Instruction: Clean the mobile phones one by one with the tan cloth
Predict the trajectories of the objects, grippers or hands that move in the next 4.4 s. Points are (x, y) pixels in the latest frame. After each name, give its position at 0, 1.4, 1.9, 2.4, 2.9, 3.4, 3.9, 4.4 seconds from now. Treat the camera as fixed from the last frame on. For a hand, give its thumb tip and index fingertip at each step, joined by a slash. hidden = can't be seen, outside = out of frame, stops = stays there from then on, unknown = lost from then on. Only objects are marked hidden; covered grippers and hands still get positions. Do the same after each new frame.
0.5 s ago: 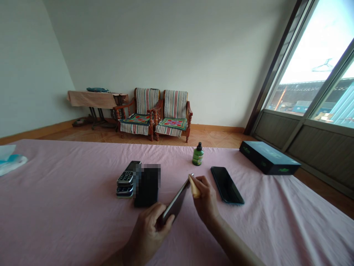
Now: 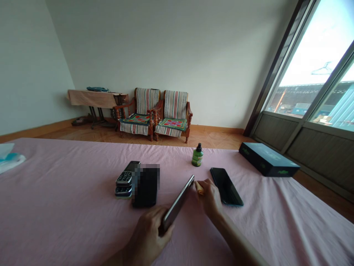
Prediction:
gold smartphone: (178, 205) (180, 199) (181, 200) (182, 200) (179, 202) (183, 202) (184, 200) (187, 193)
tan cloth: (199, 189) (193, 225) (182, 237) (204, 228) (202, 222) (195, 215) (195, 213) (198, 209)
left hand: (169, 221)/(171, 224) (180, 207)/(183, 201) (181, 210)/(183, 203) (173, 211)/(181, 204) (166, 219)/(177, 214) (181, 234)/(187, 231) (177, 227)/(183, 230) (171, 201)/(181, 195)
right hand: (201, 189)/(196, 187) (197, 225)/(188, 205) (192, 232)/(184, 211) (198, 217)/(194, 203) (193, 216)/(185, 214) (189, 214)/(182, 216) (188, 209)/(184, 215) (192, 201)/(188, 209)

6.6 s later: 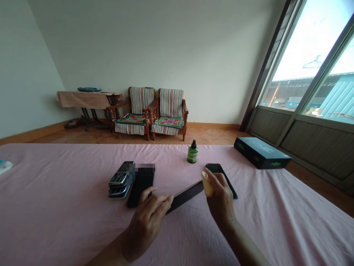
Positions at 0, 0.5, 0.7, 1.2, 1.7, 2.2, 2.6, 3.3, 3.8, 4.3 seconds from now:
tan cloth: (207, 185) (210, 187) (208, 189) (192, 196) (190, 196) (203, 189) (201, 189) (195, 194) (185, 202) (206, 184)
left hand: (165, 205)/(175, 199) (165, 206)/(176, 203) (166, 203)/(174, 198) (166, 201)/(173, 195) (165, 198)/(171, 191) (164, 197)/(170, 191) (164, 197)/(171, 192) (164, 199)/(172, 193) stops
right hand: (210, 185)/(202, 172) (213, 187)/(206, 176) (212, 189)/(205, 179) (201, 199)/(189, 182) (198, 199)/(186, 182) (207, 190)/(200, 178) (206, 190)/(197, 178) (198, 193)/(188, 185) (188, 201)/(176, 193) (207, 185)/(199, 178)

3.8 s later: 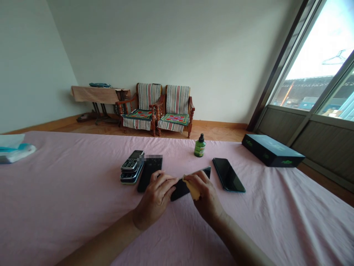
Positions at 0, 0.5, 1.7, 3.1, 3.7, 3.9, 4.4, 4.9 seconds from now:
tan cloth: (192, 189) (213, 174) (213, 176) (205, 181) (203, 183) (206, 183) (213, 178) (213, 178)
right hand: (195, 189)/(184, 180) (214, 175)/(206, 169) (215, 175)/(208, 168) (206, 180)/(198, 173) (204, 180)/(196, 174) (206, 180)/(199, 179) (213, 177)/(208, 173) (212, 175)/(207, 173)

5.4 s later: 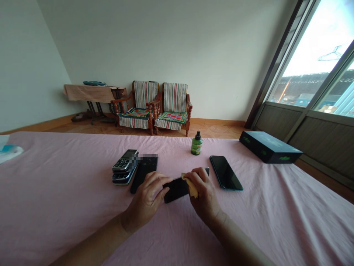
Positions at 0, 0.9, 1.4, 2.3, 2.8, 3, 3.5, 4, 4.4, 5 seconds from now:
gold smartphone: (184, 186) (191, 184) (186, 187) (184, 186) (188, 199) (190, 201) (190, 201) (193, 201) stops
tan cloth: (191, 187) (174, 205) (210, 177) (212, 179) (209, 178) (201, 186) (197, 211) (190, 178) (189, 184) (189, 184)
left hand: (167, 187)/(174, 181) (168, 193)/(167, 175) (168, 191)/(174, 183) (167, 191)/(171, 181) (182, 221)/(192, 219) (192, 236)/(197, 227) (184, 232)/(195, 221) (190, 238)/(196, 222) (188, 236)/(197, 224) (188, 233)/(199, 223)
right hand: (193, 183)/(184, 178) (174, 197)/(165, 187) (212, 178)/(204, 167) (210, 175)/(209, 184) (206, 174)/(203, 167) (198, 183)/(195, 183) (202, 211)/(195, 213) (194, 177)/(188, 180) (194, 184)/(189, 187) (192, 183)/(187, 185)

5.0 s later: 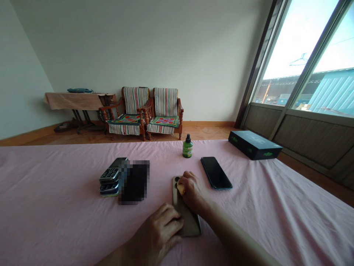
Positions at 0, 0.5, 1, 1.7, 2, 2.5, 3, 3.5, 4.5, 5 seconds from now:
tan cloth: (181, 188) (186, 186) (177, 188) (181, 179) (180, 182) (179, 183) (184, 208) (192, 248) (184, 187) (184, 187)
left hand: (180, 239)/(190, 227) (180, 241)/(189, 228) (181, 242)/(188, 229) (181, 242)/(188, 231) (182, 244)/(188, 230) (183, 245)/(188, 229) (179, 246)/(176, 219) (173, 238)/(178, 212) (181, 248)/(180, 218) (181, 247)/(180, 218)
right hand: (184, 187)/(178, 190) (185, 186)/(178, 186) (181, 187)/(173, 188) (183, 181)/(173, 182) (181, 183)/(171, 184) (182, 185)/(172, 187) (180, 206)/(172, 208) (180, 245)/(170, 247) (186, 187)/(179, 188) (186, 188)/(181, 191)

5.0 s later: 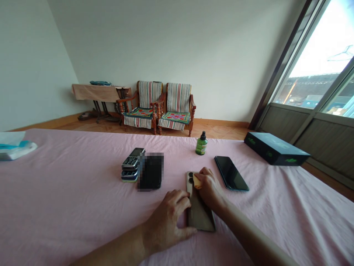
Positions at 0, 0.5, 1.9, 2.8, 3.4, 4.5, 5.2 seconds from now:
tan cloth: (197, 182) (201, 178) (215, 221) (198, 206) (196, 184) (200, 202) (213, 203)
left hand: (195, 238)/(195, 211) (196, 239)/(194, 210) (193, 236)/(194, 210) (186, 230)/(195, 210) (188, 233)/(194, 211) (186, 231)/(193, 202) (190, 232)/(198, 210)
right hand: (199, 183)/(194, 186) (204, 177)/(199, 181) (210, 211)/(204, 218) (197, 199)/(191, 202) (197, 184)/(189, 182) (196, 197)/(188, 196) (204, 201)/(201, 202)

